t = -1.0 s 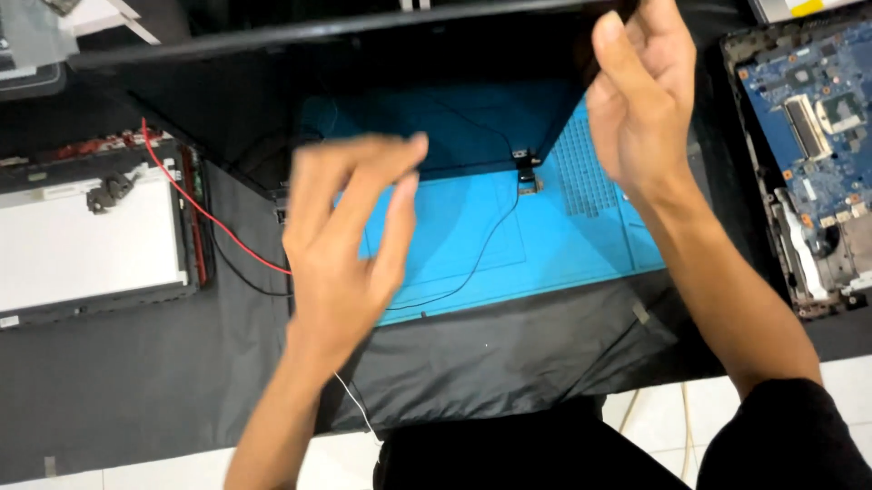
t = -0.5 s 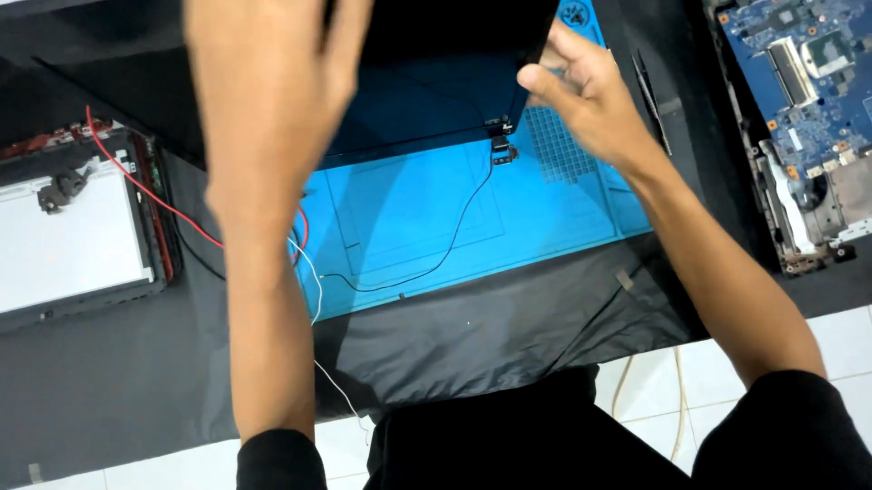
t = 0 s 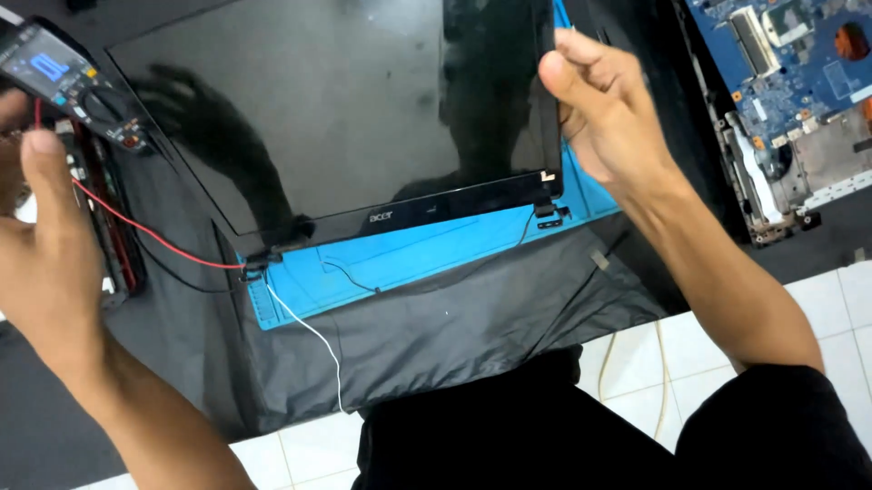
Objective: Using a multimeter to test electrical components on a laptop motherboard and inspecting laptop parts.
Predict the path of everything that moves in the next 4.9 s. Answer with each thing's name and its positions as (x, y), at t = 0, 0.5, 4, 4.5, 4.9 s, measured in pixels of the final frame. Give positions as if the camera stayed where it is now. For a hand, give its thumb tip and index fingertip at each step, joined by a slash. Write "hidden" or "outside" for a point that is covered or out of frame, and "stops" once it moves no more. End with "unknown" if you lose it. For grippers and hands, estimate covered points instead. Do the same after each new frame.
black Acer laptop screen assembly: (347, 109) (362, 118) (345, 195) stops
left hand: (57, 168)/(41, 130) (197, 174)/(210, 160) (221, 181)/(241, 177) (248, 240)/(274, 229) (266, 265)/(289, 251)
right hand: (553, 61)/(525, 39) (570, 69)/(560, 48) unknown

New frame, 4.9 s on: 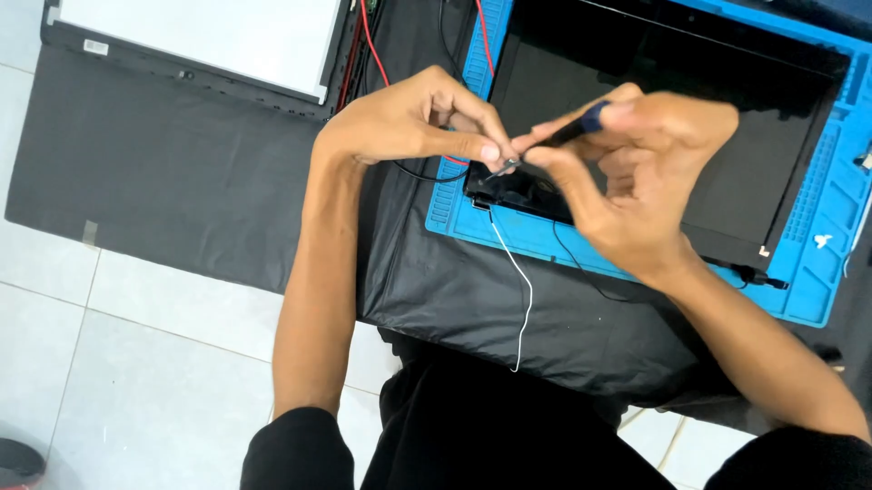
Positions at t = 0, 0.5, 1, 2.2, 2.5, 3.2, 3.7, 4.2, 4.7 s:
black screwdriver with blue cap: (552, 140) (508, 184) (500, 157) (519, 142) (514, 139) (647, 43) (641, 43) (663, 16) outside
left hand: (497, 158)/(513, 155) (483, 189)/(504, 178) (483, 178)/(511, 165) (490, 194)/(531, 145) (496, 191)/(492, 141) (464, 116)/(484, 116) (488, 151)/(502, 142) (483, 126)/(479, 133) (485, 126)/(492, 94)
right hand: (545, 150)/(625, 111) (494, 198)/(513, 179) (506, 175)/(524, 141) (515, 168)/(555, 118) (508, 168)/(551, 115) outside outside outside outside

